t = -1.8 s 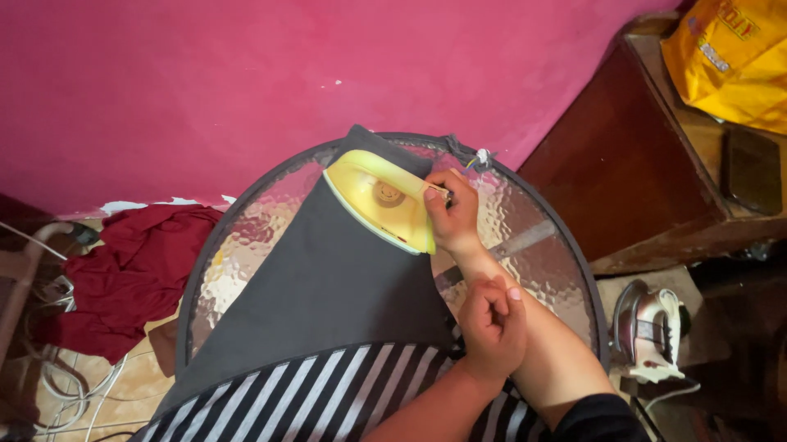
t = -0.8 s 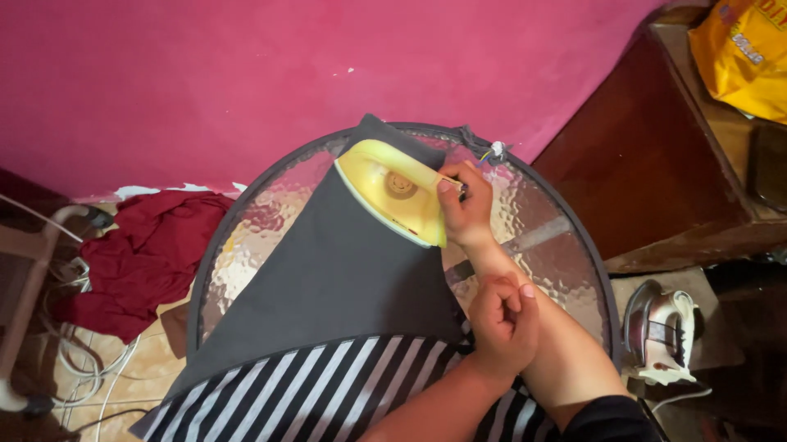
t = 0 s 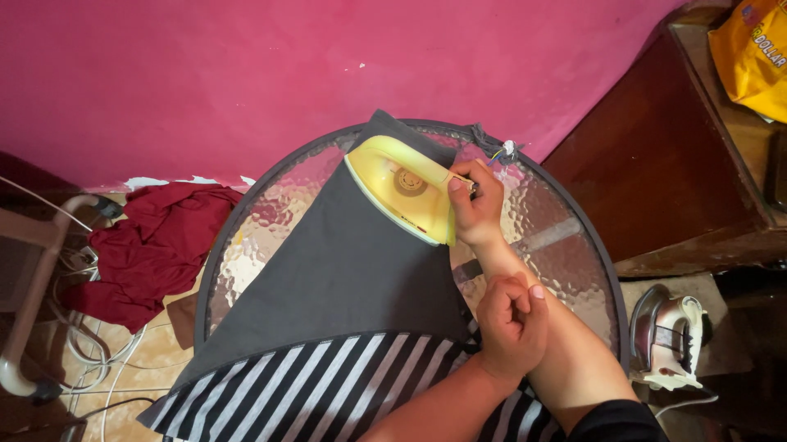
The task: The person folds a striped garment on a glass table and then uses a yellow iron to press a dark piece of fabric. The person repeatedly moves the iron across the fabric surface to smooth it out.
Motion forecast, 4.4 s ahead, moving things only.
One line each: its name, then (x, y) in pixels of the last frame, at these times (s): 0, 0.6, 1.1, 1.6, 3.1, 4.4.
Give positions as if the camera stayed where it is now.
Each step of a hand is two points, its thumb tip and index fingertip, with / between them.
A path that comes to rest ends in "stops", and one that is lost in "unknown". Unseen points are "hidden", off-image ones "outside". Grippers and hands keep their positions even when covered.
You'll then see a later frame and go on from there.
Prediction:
left hand: (534, 288)/(524, 312) (534, 289)/(524, 314) (537, 293)/(526, 316) (537, 294)/(525, 316) (532, 293)/(520, 320) (518, 282)/(509, 292)
right hand: (453, 178)/(450, 180) (453, 178)/(448, 181) (456, 181)/(450, 182) (454, 182)/(449, 182) (451, 183)/(447, 183) (581, 320)/(597, 278)

